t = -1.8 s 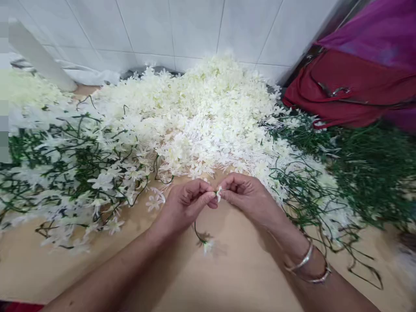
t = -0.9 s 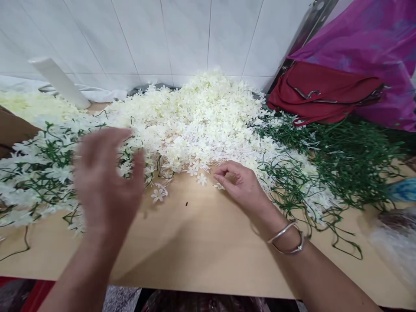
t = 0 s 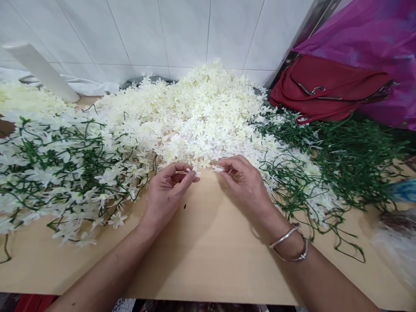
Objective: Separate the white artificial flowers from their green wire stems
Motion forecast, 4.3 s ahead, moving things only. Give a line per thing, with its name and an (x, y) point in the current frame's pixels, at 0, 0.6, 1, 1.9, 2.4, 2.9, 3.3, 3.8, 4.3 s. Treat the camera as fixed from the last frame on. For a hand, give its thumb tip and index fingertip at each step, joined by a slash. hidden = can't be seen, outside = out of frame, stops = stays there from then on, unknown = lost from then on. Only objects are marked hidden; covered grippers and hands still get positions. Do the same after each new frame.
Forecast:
small white artificial flower: (196, 172) (198, 171) (201, 177) (203, 176) (208, 177) (207, 179) (213, 177) (226, 168) (232, 163)
left hand: (197, 171)/(191, 169) (198, 171)/(197, 170) (202, 174)/(203, 176) (203, 174)/(206, 179) (208, 179)/(211, 176) (208, 178)/(212, 175) (209, 182)/(213, 177) (199, 168)/(199, 159) (199, 144)/(204, 146)
right hand: (223, 172)/(217, 166) (212, 175)/(218, 173) (213, 178)/(211, 175) (211, 181)/(208, 182) (212, 178)/(209, 181) (212, 178)/(210, 180) (212, 178)/(213, 175) (224, 168)/(227, 169) (232, 161)/(234, 163)

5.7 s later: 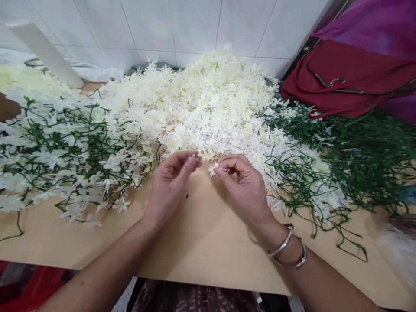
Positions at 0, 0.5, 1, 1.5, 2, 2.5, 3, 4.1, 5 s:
small white artificial flower: (213, 169) (240, 157) (298, 153) (319, 134) (270, 152) (224, 173) (222, 172) (222, 174) (221, 176)
thin green wire stem: hidden hidden hidden hidden (225, 155) (200, 151) (203, 170) (201, 181) (203, 179)
left hand: (198, 158)/(198, 154) (185, 171)/(183, 159) (228, 184)/(234, 179) (259, 187)/(255, 189) (209, 168)/(211, 166) (203, 162)/(204, 165) (213, 168)/(209, 169) (216, 175)/(210, 178) (219, 174)/(217, 177)
right hand: (218, 168)/(216, 170) (236, 155)/(239, 155) (286, 149)/(292, 148) (302, 132)/(308, 134) (258, 152)/(262, 154) (224, 175)/(226, 176) stops

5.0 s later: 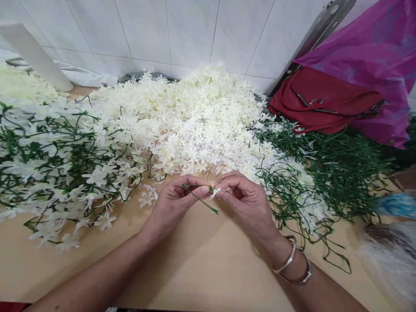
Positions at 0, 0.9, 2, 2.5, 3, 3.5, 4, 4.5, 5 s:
small white artificial flower: (214, 192) (215, 190) (217, 194) (171, 231) (103, 225) stops
thin green wire stem: (196, 197) (193, 188) (200, 188) (166, 234) (120, 221) stops
small white artificial flower: hidden hidden hidden (187, 173) (187, 173) (200, 169) (200, 171) (213, 185) (217, 180)
left hand: (213, 188)/(210, 190) (210, 186)/(209, 192) (206, 188)/(206, 193) (169, 218)/(161, 229) (167, 182)/(189, 180) (198, 175)/(198, 177) (203, 171)/(199, 174) (212, 185)/(216, 180) (211, 184)/(216, 182)
right hand: (215, 191)/(218, 191) (214, 190)/(216, 185) (227, 179)/(230, 175) (227, 187)/(226, 192) (233, 179)/(234, 182) (212, 184)/(203, 180) (224, 178)/(216, 177) (217, 185)/(216, 189) (214, 183)/(214, 175)

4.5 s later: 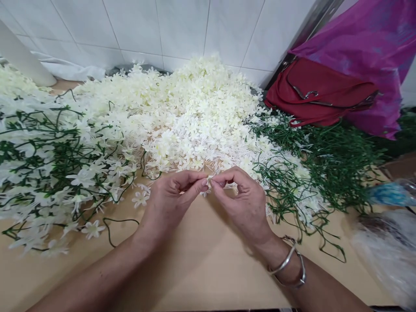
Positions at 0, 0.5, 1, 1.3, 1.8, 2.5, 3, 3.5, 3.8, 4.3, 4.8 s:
small white artificial flower: (93, 230) (93, 230) (93, 230) (93, 230) (93, 230) (93, 230) (93, 230) (93, 230) (93, 230) (170, 225) (210, 219)
thin green wire stem: (110, 222) (110, 222) (110, 222) (110, 222) (110, 222) (110, 222) (110, 222) (110, 222) (109, 247) (146, 227) (192, 226)
small white artificial flower: (209, 181) (214, 177) (218, 180) (218, 180) (218, 177) (217, 178) (219, 179) (223, 176) (222, 180) (215, 185) (217, 190)
left hand: (209, 182)/(212, 176) (207, 181)/(213, 178) (211, 185)/(217, 181) (211, 184)/(216, 183) (208, 182)/(214, 181) (207, 182)/(213, 183) (215, 188)/(221, 182) (141, 209)/(154, 203) (113, 231)/(135, 219) (138, 245)/(148, 242) (196, 202)/(197, 202)
right hand: (214, 182)/(213, 186) (210, 180)/(211, 171) (215, 179)/(219, 181) (216, 178)/(223, 178) (220, 177)/(220, 170) (216, 180)/(216, 178) (217, 176)/(220, 179) (220, 176)/(224, 172) (218, 178)/(220, 175) (212, 186)/(215, 182) (215, 188)/(215, 188)

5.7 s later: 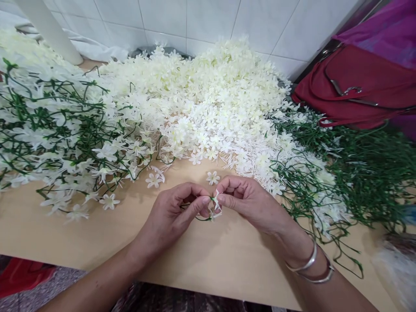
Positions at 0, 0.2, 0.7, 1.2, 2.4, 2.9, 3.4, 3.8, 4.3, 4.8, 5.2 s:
small white artificial flower: (213, 178) (213, 178) (213, 178) (213, 178) (213, 178) (213, 178) (19, 58) (221, 236) (197, 148) (204, 149) (212, 153)
right hand: (214, 198)/(216, 200) (210, 199)/(214, 199) (210, 195)/(213, 195) (210, 193)/(213, 196) (216, 180)/(213, 180) (215, 185)/(214, 191) (214, 180)/(210, 183) (228, 150)/(220, 149) (220, 160)/(216, 164) (236, 150)/(228, 151) (217, 157)/(221, 157)

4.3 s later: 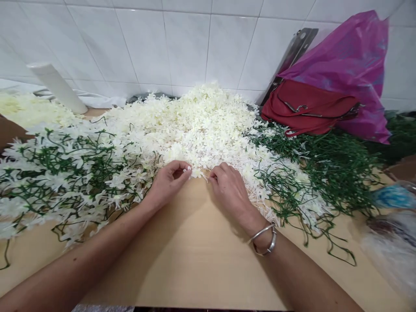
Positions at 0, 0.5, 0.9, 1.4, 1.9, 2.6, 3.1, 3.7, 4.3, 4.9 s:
small white artificial flower: (190, 170) (195, 169) (202, 172) (206, 174) (207, 174) (212, 169) (220, 170) (230, 161) (236, 159) (234, 158)
left hand: (193, 170)/(190, 171) (201, 168)/(196, 168) (205, 171)/(204, 171) (207, 174)/(208, 172) (208, 173)/(204, 176) (184, 158)/(184, 154) (195, 177)/(198, 174) (202, 188)/(202, 190) (216, 200)/(226, 196) (214, 173)/(212, 173)
right hand: (211, 177)/(208, 181) (221, 167)/(215, 168) (207, 175)/(210, 174) (208, 177)/(210, 178) (207, 176)/(214, 170) (213, 170)/(214, 172) (220, 166)/(223, 168) (227, 160)/(231, 163) (232, 159)/(235, 162) (233, 156)/(236, 159)

